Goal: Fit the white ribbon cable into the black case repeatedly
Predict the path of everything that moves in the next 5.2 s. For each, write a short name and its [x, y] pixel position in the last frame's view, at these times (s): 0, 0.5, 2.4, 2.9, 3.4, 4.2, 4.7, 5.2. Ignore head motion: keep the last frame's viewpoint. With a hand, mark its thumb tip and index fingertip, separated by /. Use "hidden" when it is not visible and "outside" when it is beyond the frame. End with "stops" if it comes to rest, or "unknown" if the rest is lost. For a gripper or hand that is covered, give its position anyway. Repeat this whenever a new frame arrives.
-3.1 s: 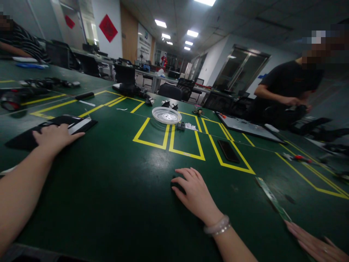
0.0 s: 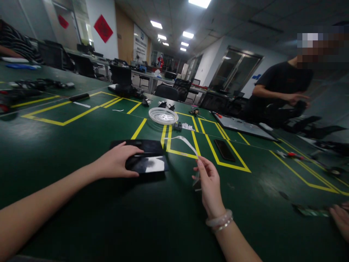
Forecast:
white ribbon cable: [185, 141] [156, 158] [95, 134] [64, 132] [84, 134] [143, 175] [160, 155] [180, 144]
black case: [139, 157] [155, 180] [90, 131] [48, 133] [49, 134] [49, 134] [48, 132] [84, 133]
left hand: [138, 175]/[144, 152] [150, 203]/[159, 183] [107, 136]/[96, 129] [83, 133]/[67, 130] [92, 135]/[85, 129] [139, 172]/[149, 161] [79, 134]/[55, 130] [102, 139]/[97, 125]
right hand: [198, 160]/[198, 157] [179, 172]/[179, 167] [171, 190]/[167, 189] [170, 190]/[167, 190] [171, 190]/[167, 189] [169, 188]/[169, 183] [178, 173]/[179, 170] [197, 160]/[196, 157]

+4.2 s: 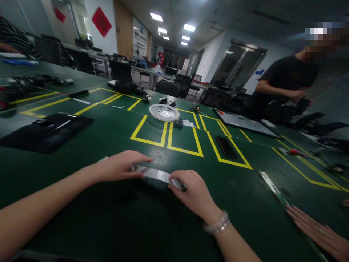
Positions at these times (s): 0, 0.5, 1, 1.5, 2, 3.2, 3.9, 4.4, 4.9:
white ribbon cable: [145, 172] [161, 151] [181, 141] [186, 132] [148, 177] [147, 182] [115, 143] [63, 128] [89, 143]
black case: [49, 131] [47, 129] [83, 129] [158, 177] [158, 176] [158, 176] [119, 135] [45, 127] [45, 128]
left hand: [140, 169]/[150, 157] [79, 131]/[55, 126] [102, 136]/[96, 122] [146, 198]/[160, 175] [149, 188]/[158, 182] [149, 203]/[163, 173] [126, 149]/[126, 133] [83, 126]/[66, 120] unknown
right hand: [171, 185]/[170, 180] [180, 170]/[180, 167] [199, 157]/[198, 154] [201, 159]/[201, 153] [173, 192]/[169, 185] [170, 191]/[167, 186] [173, 185]/[169, 182] [172, 186]/[168, 184] [172, 187]/[168, 185]

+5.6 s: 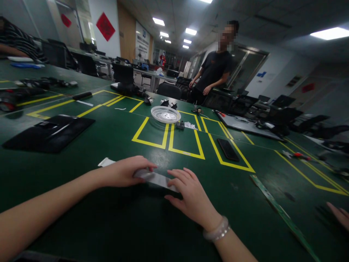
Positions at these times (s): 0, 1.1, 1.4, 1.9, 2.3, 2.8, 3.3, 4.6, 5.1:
white ribbon cable: [143, 175] [166, 151] [188, 142] [151, 170] [151, 186] [154, 190] [154, 190] [146, 189] [137, 168]
black case: [51, 132] [128, 159] [143, 163] [160, 182] [158, 180] [158, 180] [158, 180] [158, 181] [144, 162]
right hand: [169, 195]/[168, 187] [187, 169]/[187, 163] [200, 162]/[202, 156] [175, 189]/[172, 183] [171, 202]/[169, 197] [172, 197]/[168, 195] [171, 198]/[170, 199] [172, 195]/[170, 197] [174, 185]/[170, 180]

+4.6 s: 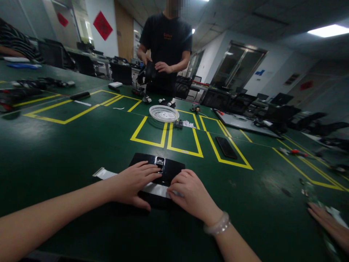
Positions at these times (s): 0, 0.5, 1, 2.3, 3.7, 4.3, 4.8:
white ribbon cable: [145, 187] [136, 167] [67, 131] [138, 173] [168, 146] [184, 131] [149, 181]
black case: [156, 179] [142, 160] [55, 131] [33, 134] [89, 134] [153, 179] [153, 176]
left hand: [150, 208]/[163, 177] [143, 178]/[150, 157] [85, 130]/[71, 124] [136, 176]/[153, 161] [110, 137]/[103, 126] [146, 202]/[161, 176] [146, 188]/[156, 185]
right hand: [170, 192]/[169, 194] [173, 183]/[168, 178] [172, 188]/[168, 183] [170, 192]/[164, 177] [189, 162]/[190, 156] [197, 159]/[198, 152] [169, 192]/[165, 186]

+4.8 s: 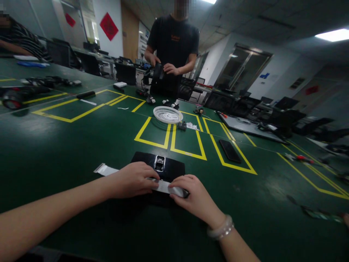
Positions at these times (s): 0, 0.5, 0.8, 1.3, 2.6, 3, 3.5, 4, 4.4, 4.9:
white ribbon cable: [153, 183] [153, 186] [153, 185] [153, 185] [70, 138] [68, 130] [77, 131] [148, 178] [156, 168] [168, 155]
black case: [156, 178] [156, 178] [156, 178] [156, 178] [82, 126] [52, 131] stops
left hand: [150, 189]/[159, 187] [152, 193]/[158, 192] [151, 194]/[157, 191] [152, 199]/[160, 188] [104, 133]/[93, 122] [86, 130]/[64, 126] [87, 133]/[77, 124] [144, 181]/[160, 168] [138, 155]/[142, 141] [85, 131]/[67, 130]
right hand: [173, 194]/[169, 188] [172, 198]/[167, 191] [170, 199]/[165, 194] [169, 198]/[165, 194] [175, 189]/[169, 185] [175, 190]/[169, 185] [174, 190]/[169, 185] [171, 196]/[168, 188] [177, 186]/[175, 180] [184, 174]/[184, 168]

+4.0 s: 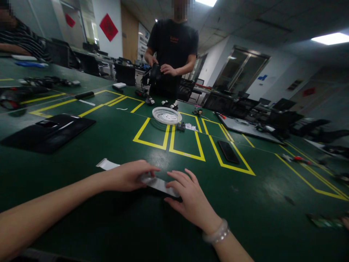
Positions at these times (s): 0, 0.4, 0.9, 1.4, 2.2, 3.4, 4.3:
white ribbon cable: [146, 179] [154, 169] [167, 156] [183, 152] [150, 184] [146, 188] [140, 170]
black case: [51, 132] [51, 132] [52, 132] [143, 165] [158, 183] [157, 182] [149, 164]
left hand: [143, 182]/[159, 169] [136, 156]/[140, 142] [84, 131]/[65, 131] [139, 183]/[150, 157] [146, 191]/[157, 191] [146, 211]/[164, 179] [144, 185]/[155, 163]
right hand: [169, 197]/[167, 189] [175, 187]/[173, 181] [182, 175]/[182, 170] [191, 168]/[192, 161] [171, 201]/[167, 196] [168, 201]/[168, 201] [173, 191]/[169, 190]

